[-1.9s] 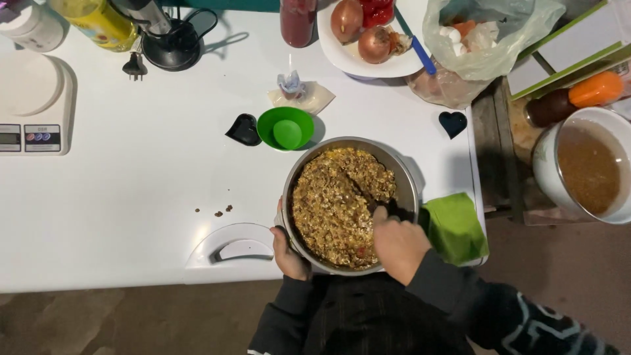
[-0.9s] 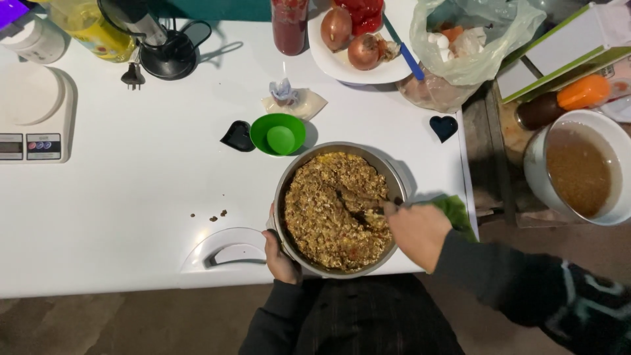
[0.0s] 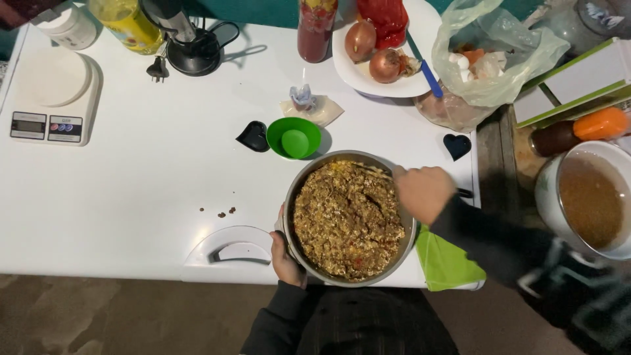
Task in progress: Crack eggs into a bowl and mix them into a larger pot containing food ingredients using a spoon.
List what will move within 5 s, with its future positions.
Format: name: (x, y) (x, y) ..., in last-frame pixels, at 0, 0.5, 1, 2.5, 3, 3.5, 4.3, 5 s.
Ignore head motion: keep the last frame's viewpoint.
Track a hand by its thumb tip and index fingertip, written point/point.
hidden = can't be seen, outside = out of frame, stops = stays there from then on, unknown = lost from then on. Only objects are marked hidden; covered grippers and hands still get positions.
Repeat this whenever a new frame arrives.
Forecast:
black mixing spoon: (406, 177) (383, 226) (380, 211) (411, 187) (385, 202) (401, 208) (417, 209) (376, 205)
right hand: (402, 186)/(408, 183) (388, 229)/(401, 225) (382, 215)/(396, 213) (399, 194)/(406, 195) (385, 214)/(385, 202) (404, 213)/(403, 205) (404, 210)/(415, 211) (379, 212)/(387, 206)

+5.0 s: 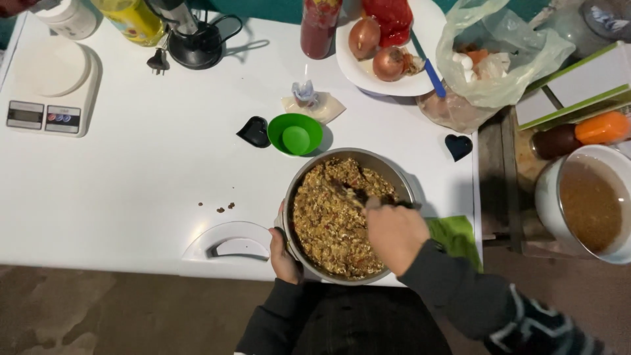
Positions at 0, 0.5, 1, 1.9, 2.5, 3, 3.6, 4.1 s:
black mixing spoon: (377, 204) (375, 203) (367, 195) (392, 198) (407, 193) (388, 200) (406, 192) (405, 212)
left hand: (269, 226)/(287, 203) (269, 228)/(287, 203) (271, 230)/(290, 210) (273, 228)/(289, 206) (274, 230)/(292, 213) (273, 225)/(291, 203) (272, 202)/(292, 183) (274, 204)/(293, 186)
right hand: (380, 211)/(388, 205) (371, 216)/(380, 212) (369, 215)/(379, 219) (392, 211)/(398, 218) (402, 205)/(409, 205) (388, 213)/(394, 214) (400, 205)/(409, 214) (411, 216)/(418, 225)

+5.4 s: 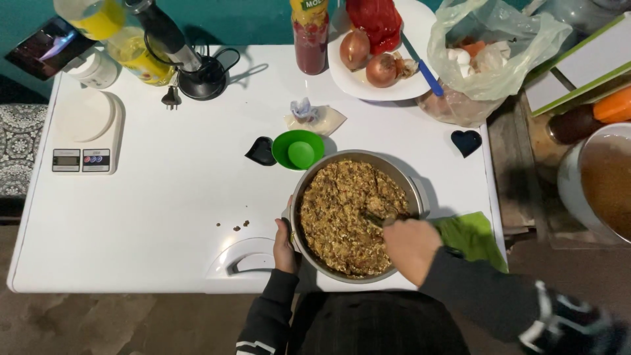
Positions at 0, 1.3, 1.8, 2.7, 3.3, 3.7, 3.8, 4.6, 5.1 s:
black mixing spoon: (398, 229) (405, 191) (373, 181) (420, 199) (391, 262) (413, 243) (418, 237) (397, 211) (371, 235)
metal pot of food mixture: (357, 216) (353, 217) (354, 216) (343, 217) (346, 214) (344, 213) (343, 213) (343, 217) (345, 219)
left hand: (276, 217)/(294, 199) (274, 219)/(293, 200) (274, 220)/(292, 201) (262, 220)/(286, 198) stops
right hand: (399, 236)/(406, 230) (393, 206)/(403, 209) (373, 187)/(380, 188) (429, 202)/(439, 203) (376, 247)/(382, 260) (401, 237)/(413, 248) (403, 231)/(417, 244) (380, 211)/(400, 207) (359, 242)/(373, 235)

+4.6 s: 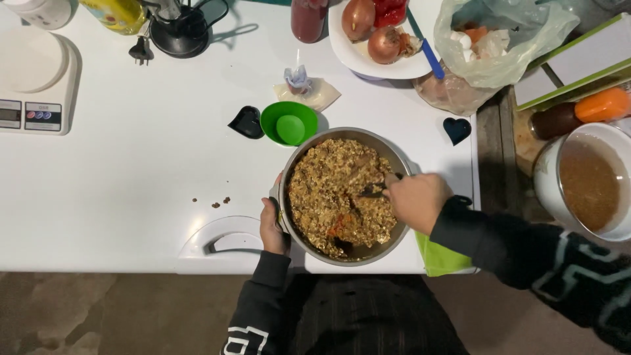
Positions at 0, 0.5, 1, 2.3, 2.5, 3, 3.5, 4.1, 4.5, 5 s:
black mixing spoon: (402, 194) (374, 216) (401, 200) (406, 197) (399, 172) (407, 184) (401, 202) (399, 194) (387, 240) (385, 199)
right hand: (385, 193)/(405, 190) (362, 223)/(374, 216) (385, 199)/(402, 195) (402, 196)/(410, 185) (398, 179)/(401, 169) (401, 188)/(415, 183) (402, 212)/(415, 204) (392, 200)/(393, 197) (378, 246)/(393, 242) (370, 202)/(394, 207)

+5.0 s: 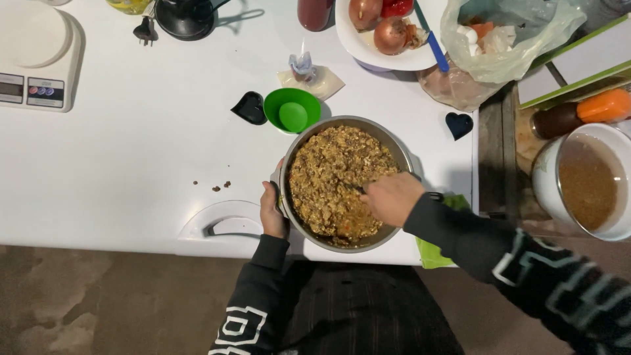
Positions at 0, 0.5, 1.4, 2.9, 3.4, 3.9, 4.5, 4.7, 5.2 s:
black mixing spoon: (385, 193) (393, 206) (371, 232) (387, 206) (349, 225) (358, 206) (404, 216) (414, 213) (399, 215)
right hand: (370, 195)/(394, 202) (372, 215)/(395, 222) (363, 239)/(383, 246) (370, 215)/(391, 220) (342, 224)/(355, 230) (351, 218)/(362, 226) (414, 235)/(422, 229) (420, 233)/(428, 230) (406, 234)/(415, 239)

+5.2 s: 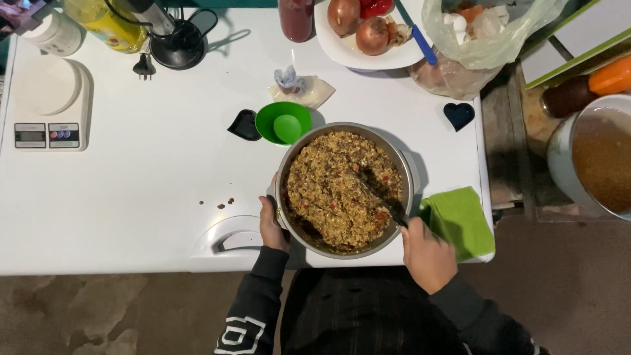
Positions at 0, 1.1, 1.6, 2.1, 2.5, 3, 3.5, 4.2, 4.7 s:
black mixing spoon: (394, 214) (355, 204) (361, 212) (389, 209) (397, 192) (396, 169) (379, 201) (386, 190) (390, 183)
right hand: (403, 232)/(414, 237) (344, 210)/(360, 203) (351, 228)/(372, 227) (389, 207)/(396, 197) (395, 193)/(406, 187) (397, 169)/(396, 153) (372, 206)/(386, 197) (379, 193)/(395, 189) (378, 195)/(400, 196)

